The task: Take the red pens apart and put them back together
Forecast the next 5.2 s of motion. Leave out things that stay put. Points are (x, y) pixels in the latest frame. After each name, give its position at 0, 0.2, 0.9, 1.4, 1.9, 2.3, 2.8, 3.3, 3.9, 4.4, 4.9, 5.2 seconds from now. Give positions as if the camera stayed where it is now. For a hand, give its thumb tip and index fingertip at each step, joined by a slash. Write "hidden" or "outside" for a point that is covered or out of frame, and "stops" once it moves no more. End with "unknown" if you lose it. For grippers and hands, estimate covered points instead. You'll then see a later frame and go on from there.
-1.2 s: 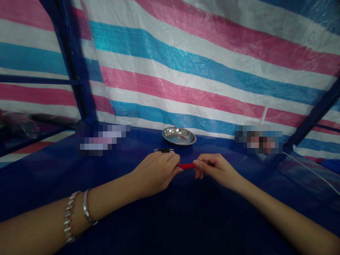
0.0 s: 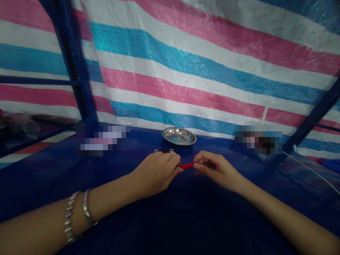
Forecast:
red pen: (185, 166) (185, 166) (185, 165) (185, 165) (185, 166) (185, 165) (180, 156) (168, 153) (167, 155) hidden hidden hidden
left hand: (181, 169)/(175, 171) (180, 170)/(176, 171) (180, 168)/(175, 170) (180, 169)/(175, 170) (180, 169)/(175, 170) (180, 169)/(174, 170) (177, 160)/(171, 161) (167, 156)/(161, 156) (166, 157)/(161, 156) (173, 164)/(167, 162) stops
right hand: (194, 166)/(194, 168) (195, 164)/(196, 173) (194, 169)/(193, 168) (194, 168)/(194, 168) (195, 166)/(198, 174) (194, 168)/(195, 171) (198, 163)/(194, 160) (204, 157)/(203, 159) (207, 163)/(206, 159) (209, 166)/(205, 163) (211, 166)/(207, 165) (212, 166)/(208, 167)

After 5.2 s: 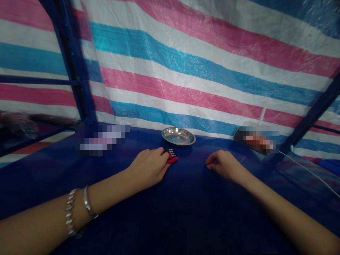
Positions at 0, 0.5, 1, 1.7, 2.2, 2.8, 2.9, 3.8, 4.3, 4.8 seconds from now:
red pen: (172, 160) (182, 159) (185, 162) (186, 162) (186, 164) stops
left hand: (171, 164)/(165, 163) (176, 163)/(172, 164) (178, 165)/(175, 167) (179, 166)/(175, 167) (179, 166)/(175, 167) (178, 168)/(175, 169) stops
right hand: (211, 166)/(207, 166) (197, 159)/(197, 158) (196, 160)/(195, 157) (195, 165)/(195, 159) (194, 167)/(194, 162) (194, 168)/(196, 163) (194, 168)/(196, 163) (194, 168)/(197, 164) (194, 166)/(196, 164) (193, 168)/(193, 160)

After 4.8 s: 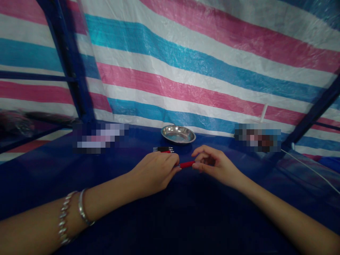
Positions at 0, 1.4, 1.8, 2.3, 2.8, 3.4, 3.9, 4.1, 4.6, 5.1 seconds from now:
red pen: (185, 164) (185, 167) (184, 165) (184, 165) (184, 165) (180, 165) (178, 164) (178, 164) (176, 164) (176, 162)
left hand: (178, 169)/(175, 170) (177, 171)/(173, 172) (178, 170)/(173, 170) (178, 170)/(174, 171) (178, 170)/(173, 171) (175, 168)/(171, 168) (172, 166)/(171, 163) (172, 165)/(171, 161) (170, 162)/(170, 157) (169, 162)/(167, 155)
right hand: (193, 167)/(193, 159) (193, 168)/(193, 166) (193, 167)/(192, 162) (193, 167)/(193, 165) (193, 166)/(194, 168) (194, 165)/(192, 162) (195, 166)/(191, 165) (195, 167)/(191, 166) (195, 169)/(191, 168) (194, 172)/(191, 170)

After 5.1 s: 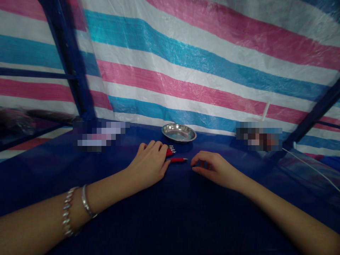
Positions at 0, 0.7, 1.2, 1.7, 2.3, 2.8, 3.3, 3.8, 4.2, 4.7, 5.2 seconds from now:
red pen: (169, 154) (168, 154) (168, 155) (169, 156) (170, 158) (171, 160) (173, 161) (176, 160) stops
red pen: (177, 160) (179, 162) (179, 162) (179, 162) (179, 162) (179, 162) (179, 162) (179, 162) (180, 163) (182, 167) (183, 168)
left hand: (169, 160)/(168, 153) (173, 161)/(167, 149) (175, 159)/(168, 150) (173, 158)/(168, 152) (168, 154)/(169, 151) (167, 154)/(170, 152) (170, 156)/(172, 155) (175, 159)/(172, 157) stops

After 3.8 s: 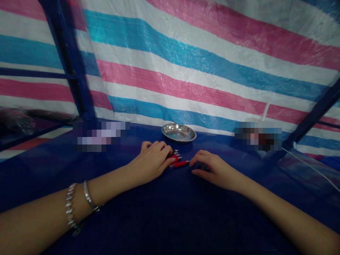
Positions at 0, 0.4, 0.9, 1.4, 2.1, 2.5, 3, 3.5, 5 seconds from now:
red pen: (180, 164) (180, 163) (181, 167) (183, 168) (180, 165) (180, 164) (181, 163) (182, 169) (186, 158)
left hand: (175, 159)/(172, 157) (175, 161)/(172, 156) (176, 161)/(172, 157) (174, 161)/(172, 157) (175, 161)/(173, 156) (175, 160)/(173, 156) (179, 167)/(179, 161) (177, 171)/(176, 167) (180, 165)/(176, 162)
right hand: (195, 172)/(190, 168) (195, 172)/(190, 169) (195, 173)/(191, 169) (195, 173)/(190, 169) (195, 171)/(187, 162) (194, 170)/(187, 161) (194, 171)/(186, 161) (194, 172)/(189, 168) (195, 160)/(197, 168)

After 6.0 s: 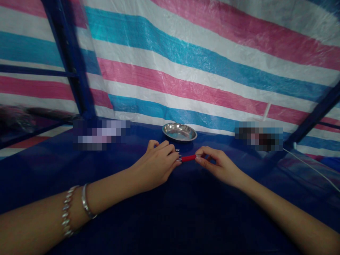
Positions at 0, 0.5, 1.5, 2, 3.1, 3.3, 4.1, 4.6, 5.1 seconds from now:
red pen: (187, 158) (187, 160) (188, 162) (188, 161) (185, 159) (183, 154) (184, 163) (181, 167) (181, 167)
left hand: (180, 162)/(177, 163) (180, 163)/(176, 164) (179, 165)/(175, 166) (179, 165)/(175, 165) (180, 161)/(175, 163) (179, 158)/(174, 161) (179, 166)/(175, 167) (177, 165)/(173, 164) (173, 162)/(170, 161)
right hand: (196, 159)/(197, 163) (195, 162)/(195, 161) (195, 159)/(194, 160) (195, 163)/(196, 159) (199, 159)/(198, 160) (201, 161)/(201, 163) (198, 163)/(198, 164) (198, 165)/(197, 165) (195, 166)/(193, 163)

